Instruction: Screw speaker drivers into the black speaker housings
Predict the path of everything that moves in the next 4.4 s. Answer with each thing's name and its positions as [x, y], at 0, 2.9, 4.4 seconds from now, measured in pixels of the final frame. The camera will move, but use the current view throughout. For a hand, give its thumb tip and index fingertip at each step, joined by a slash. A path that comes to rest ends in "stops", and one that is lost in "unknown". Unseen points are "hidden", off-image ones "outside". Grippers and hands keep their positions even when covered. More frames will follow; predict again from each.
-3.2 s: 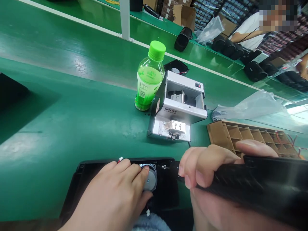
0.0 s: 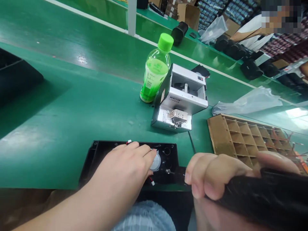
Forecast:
black electric screwdriver: [248, 191] outside hidden
left hand: [146, 168]/[155, 156] [186, 93]/[193, 87] [154, 157]/[163, 144]

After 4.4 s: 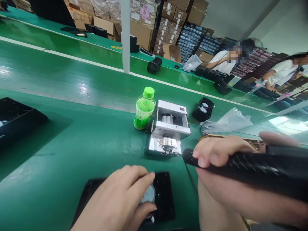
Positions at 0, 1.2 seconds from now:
left hand: [149, 191]/[156, 176] [139, 200]/[151, 188]

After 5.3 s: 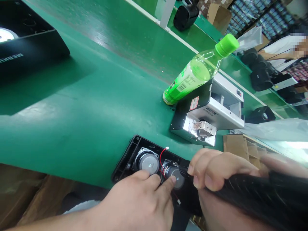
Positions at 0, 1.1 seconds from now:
black speaker housing with two drivers: [159, 175] [165, 174]
left hand: [168, 197]/[170, 193] [154, 189]/[162, 170]

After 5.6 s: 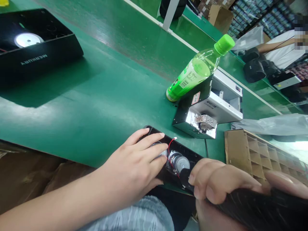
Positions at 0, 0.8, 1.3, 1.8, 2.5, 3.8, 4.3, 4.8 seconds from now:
black electric screwdriver: [245, 204] [250, 208] [254, 211] [259, 213] [279, 217] [291, 224] outside hidden
left hand: [165, 179]/[165, 161] [166, 185]/[168, 164] [164, 180]/[166, 163] [164, 180]/[166, 164] [164, 179]/[157, 175] [161, 180]/[154, 178] [167, 173]/[162, 180] [166, 173]/[161, 172]

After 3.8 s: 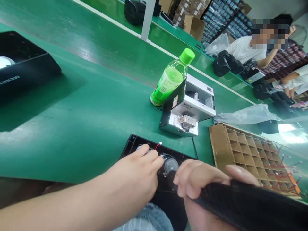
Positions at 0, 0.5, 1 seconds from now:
black electric screwdriver: [236, 199] [257, 196] outside
left hand: [152, 185]/[145, 184] [156, 177]/[151, 185] [158, 176]/[152, 176]

